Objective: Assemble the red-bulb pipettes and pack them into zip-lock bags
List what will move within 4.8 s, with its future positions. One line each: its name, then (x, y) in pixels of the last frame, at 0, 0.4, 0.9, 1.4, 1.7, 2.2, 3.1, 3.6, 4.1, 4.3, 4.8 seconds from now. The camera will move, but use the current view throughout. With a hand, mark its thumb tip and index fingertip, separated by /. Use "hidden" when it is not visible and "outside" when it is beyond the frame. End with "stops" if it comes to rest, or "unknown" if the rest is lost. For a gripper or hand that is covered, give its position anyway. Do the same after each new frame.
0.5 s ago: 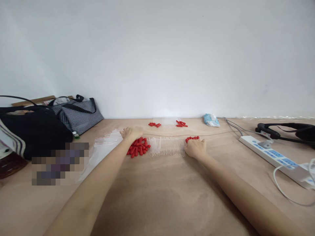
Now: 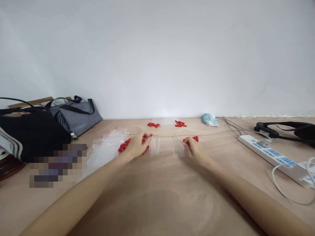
red rubber bulb: (149, 136) (159, 162) (158, 163) (157, 168) (158, 170) (160, 159) (185, 141) hidden hidden hidden hidden
clear glass pipette tube: (181, 140) (167, 161) (167, 163) (166, 168) (166, 169) (168, 161) hidden hidden hidden hidden hidden
red rubber bulb: hidden hidden hidden hidden hidden hidden hidden hidden (158, 158) (160, 168) (161, 165)
clear glass pipette tube: hidden hidden hidden hidden hidden hidden hidden hidden (179, 151) (172, 161) (169, 165)
left hand: (148, 137)/(147, 138) (159, 164)/(162, 162) (159, 164)/(162, 165) (162, 169)/(161, 172) (161, 171)/(161, 174) (156, 163)/(157, 153) (155, 165)/(157, 164) (148, 148)/(148, 145) (154, 160)/(161, 160) (156, 173)/(162, 172) (162, 166)/(165, 168)
right hand: (185, 145)/(183, 146) (179, 164)/(169, 159) (174, 167)/(167, 163) (173, 169)/(168, 169) (172, 170)/(169, 173) (173, 162)/(172, 164) (186, 144)/(187, 148) (183, 143)/(185, 147) (181, 153)/(180, 154) (177, 164)/(172, 162) (175, 167)/(169, 165)

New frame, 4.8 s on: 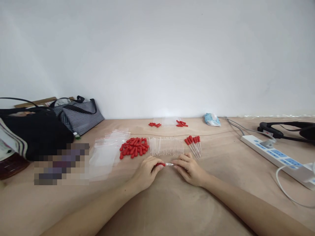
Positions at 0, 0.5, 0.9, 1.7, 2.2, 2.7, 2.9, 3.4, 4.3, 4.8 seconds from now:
red rubber bulb: (161, 165) (160, 167) (162, 171) (193, 135) hidden hidden hidden hidden hidden hidden
clear glass pipette tube: (170, 165) (168, 167) (168, 171) (198, 141) hidden hidden hidden hidden hidden hidden
red rubber bulb: hidden hidden hidden hidden hidden hidden hidden (160, 157) (163, 164) (162, 169)
clear glass pipette tube: hidden hidden hidden hidden hidden hidden hidden (182, 153) (171, 165) (169, 169)
left hand: (162, 165)/(166, 167) (164, 168)/(165, 170) (165, 172)/(166, 175) (157, 166)/(158, 159) (158, 166)/(159, 164) (149, 151)/(148, 150) (149, 146)/(149, 145) (156, 159)/(161, 161) (164, 165)/(166, 167) (164, 169)/(166, 173)
right hand: (176, 167)/(170, 164) (174, 169)/(167, 168) (173, 172)/(170, 175) (197, 141)/(196, 140) (194, 145)/(194, 146) (181, 144)/(185, 148) (182, 142)/(184, 148) (182, 155)/(183, 157) (176, 168)/(173, 169) (175, 170)/(171, 171)

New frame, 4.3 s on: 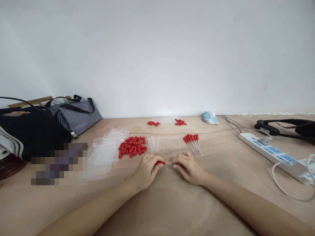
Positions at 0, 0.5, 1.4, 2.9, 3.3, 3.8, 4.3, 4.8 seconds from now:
red rubber bulb: (161, 163) (160, 168) (172, 146) hidden hidden hidden hidden hidden
clear glass pipette tube: (170, 163) (168, 167) (180, 151) hidden hidden hidden hidden hidden
red rubber bulb: hidden hidden hidden hidden hidden (158, 170) (161, 164) (160, 167)
clear glass pipette tube: hidden hidden hidden hidden (178, 141) (172, 162) (170, 164) (168, 167)
left hand: (162, 164)/(164, 166) (163, 167)/(164, 172) (159, 164)/(160, 151) (144, 148)/(143, 146) (145, 146)/(148, 147) (161, 172)/(165, 163) (162, 165)/(165, 164) (163, 167)/(165, 170)
right hand: (175, 166)/(172, 167) (174, 169)/(170, 170) (183, 153)/(180, 153) (181, 144)/(181, 142) (180, 144)/(177, 143) (176, 165)/(170, 163) (175, 168)/(168, 163) (174, 169)/(166, 166)

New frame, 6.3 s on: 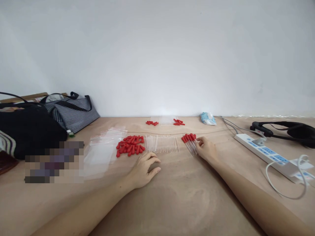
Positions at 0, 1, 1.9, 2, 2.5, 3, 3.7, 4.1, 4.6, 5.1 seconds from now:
red rubber bulb: hidden hidden (159, 165) (160, 164) (159, 161) (158, 166) (167, 149) (180, 138) stops
clear glass pipette tube: hidden hidden (169, 158) (168, 159) (167, 161) (166, 165) (174, 152) hidden hidden hidden
left hand: (159, 168)/(161, 164) (142, 151)/(135, 151) (159, 165)/(161, 165) (161, 165)/(163, 164) (160, 163)/(161, 164) (161, 166)/(161, 169) (158, 165)/(158, 154) (157, 165)/(157, 162) (151, 156)/(150, 156) (143, 149)/(145, 148)
right hand: (197, 143)/(196, 141) (179, 142)/(181, 144) (175, 161)/(171, 161) (174, 162)/(170, 162) (174, 164)/(169, 163) (172, 166)/(168, 168) (178, 155)/(175, 156) (183, 145)/(180, 143) (175, 141)/(179, 145) (175, 141)/(177, 143)

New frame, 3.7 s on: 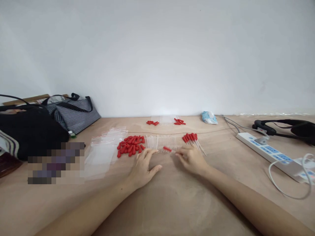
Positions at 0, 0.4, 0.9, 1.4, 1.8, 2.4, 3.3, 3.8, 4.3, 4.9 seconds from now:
red rubber bulb: (167, 149) (181, 138) stops
clear glass pipette tube: (175, 152) hidden hidden hidden hidden (186, 147) stops
red rubber bulb: hidden hidden hidden hidden (150, 151) (160, 160) (157, 166) (157, 165) (184, 135) hidden
clear glass pipette tube: hidden hidden hidden hidden (180, 143) (168, 158) (166, 165) (166, 165) (188, 141) hidden
red rubber bulb: hidden hidden hidden hidden hidden (141, 152) (141, 152) (141, 152) (141, 152) (150, 160)
left hand: (159, 165)/(159, 154) (158, 165)/(158, 162) (152, 156)/(150, 156) (144, 149)/(146, 148) (149, 152)/(154, 151) (158, 163)/(163, 161) (161, 167)/(162, 170) (162, 167)/(164, 169) (144, 153)/(140, 152) (148, 160)/(148, 162)
right hand: (179, 155)/(176, 156) (184, 145)/(181, 143) (176, 141)/(180, 144) (176, 141)/(178, 143) (183, 137)/(185, 140) (174, 162)/(169, 160) (175, 166)/(169, 167) (169, 167)/(166, 168) (189, 141)/(188, 141) (177, 141)/(179, 143)

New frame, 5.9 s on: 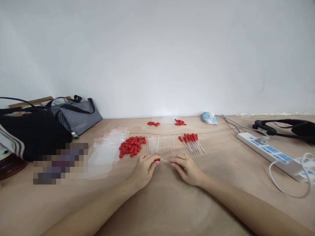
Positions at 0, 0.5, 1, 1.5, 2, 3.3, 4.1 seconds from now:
red rubber bulb: (158, 160) (159, 165) (159, 169) (171, 145) (186, 138) hidden hidden
clear glass pipette tube: (166, 161) (166, 165) (166, 168) (179, 149) (189, 144) hidden hidden
red rubber bulb: hidden hidden hidden hidden hidden (134, 144) (159, 162)
clear glass pipette tube: hidden hidden hidden hidden hidden (172, 139) (170, 159)
left hand: (159, 161)/(161, 163) (160, 165)/(161, 168) (161, 169)/(162, 172) (158, 165)/(160, 155) (158, 166)/(160, 162) (138, 142)/(137, 143) (159, 163)/(162, 165)
right hand: (173, 164)/(167, 162) (173, 167)/(166, 165) (171, 169)/(167, 172) (182, 151)/(179, 152) (191, 142)/(190, 142) (174, 140)/(176, 145) (176, 163)/(172, 163)

